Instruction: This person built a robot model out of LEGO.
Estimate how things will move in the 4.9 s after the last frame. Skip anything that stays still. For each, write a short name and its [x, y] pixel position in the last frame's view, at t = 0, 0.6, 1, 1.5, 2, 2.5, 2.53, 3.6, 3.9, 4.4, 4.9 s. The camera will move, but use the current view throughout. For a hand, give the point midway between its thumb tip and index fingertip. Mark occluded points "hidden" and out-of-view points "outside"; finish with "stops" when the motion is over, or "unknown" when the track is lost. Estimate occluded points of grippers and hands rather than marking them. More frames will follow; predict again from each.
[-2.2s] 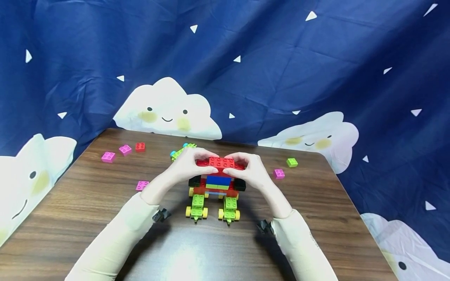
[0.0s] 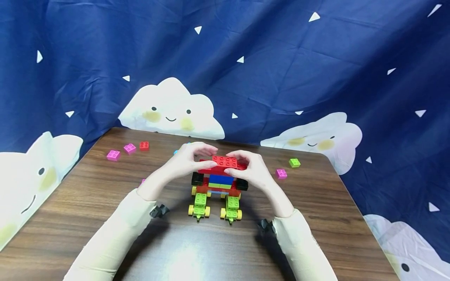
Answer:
pink square brick: [146, 184] [146, 184] [146, 184] [146, 184] [147, 184] [147, 183] [147, 183] [166, 163] [173, 157] [189, 154] [197, 158]
left hand: [222, 158] [192, 152] [168, 158] [154, 174] [154, 183] [154, 185] [154, 185] [173, 163] [180, 157] [197, 154] [204, 159]

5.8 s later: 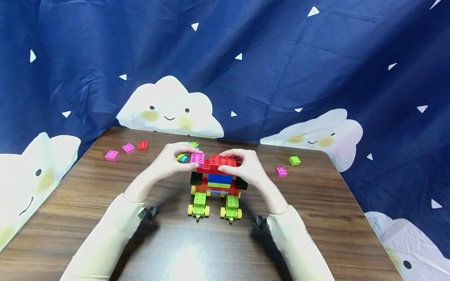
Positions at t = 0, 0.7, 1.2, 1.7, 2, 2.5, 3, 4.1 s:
left hand: [205, 159] [206, 159] [206, 160] [205, 160] [205, 160] [203, 158] [182, 147] [132, 137]
right hand: [225, 161] [225, 161] [225, 161] [225, 161] [224, 161] [225, 161] [218, 156] [206, 160]

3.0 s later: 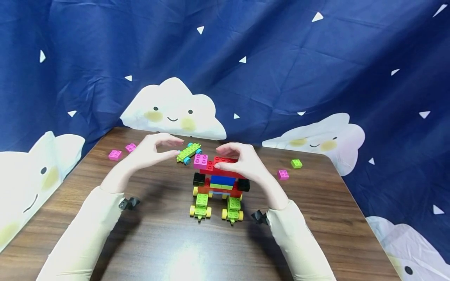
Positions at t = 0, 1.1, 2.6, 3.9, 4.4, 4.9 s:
pink square brick: [115, 155] [115, 155] [116, 155] [124, 148] [145, 141] [168, 142]
left hand: [186, 148] [136, 138] [122, 153] [132, 148] [152, 142] [175, 143]
right hand: [222, 158] [210, 161] stops

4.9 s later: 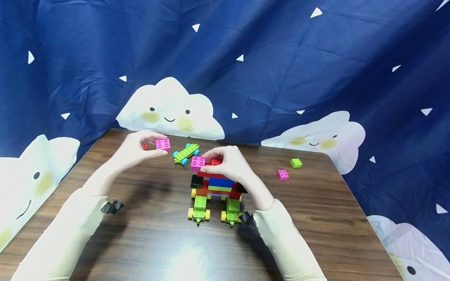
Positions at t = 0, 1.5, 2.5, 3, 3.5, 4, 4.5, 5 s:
pink square brick: [162, 144] [191, 157] stops
left hand: [172, 145] [199, 157] stops

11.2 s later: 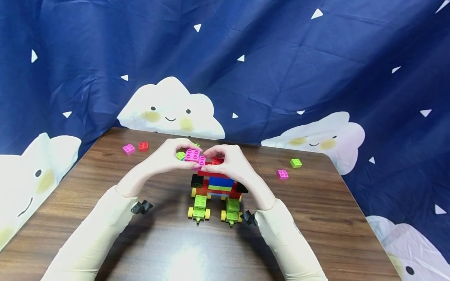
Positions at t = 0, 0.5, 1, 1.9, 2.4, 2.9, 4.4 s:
pink square brick: [283, 174] [283, 174] [283, 174] [283, 174] [283, 174] [283, 175] [260, 157]
left hand: [204, 158] [209, 153] [238, 154] [243, 165] [243, 165] unknown
right hand: [208, 161] [218, 154] [256, 142] [289, 161] [289, 171] [286, 174] [262, 158]

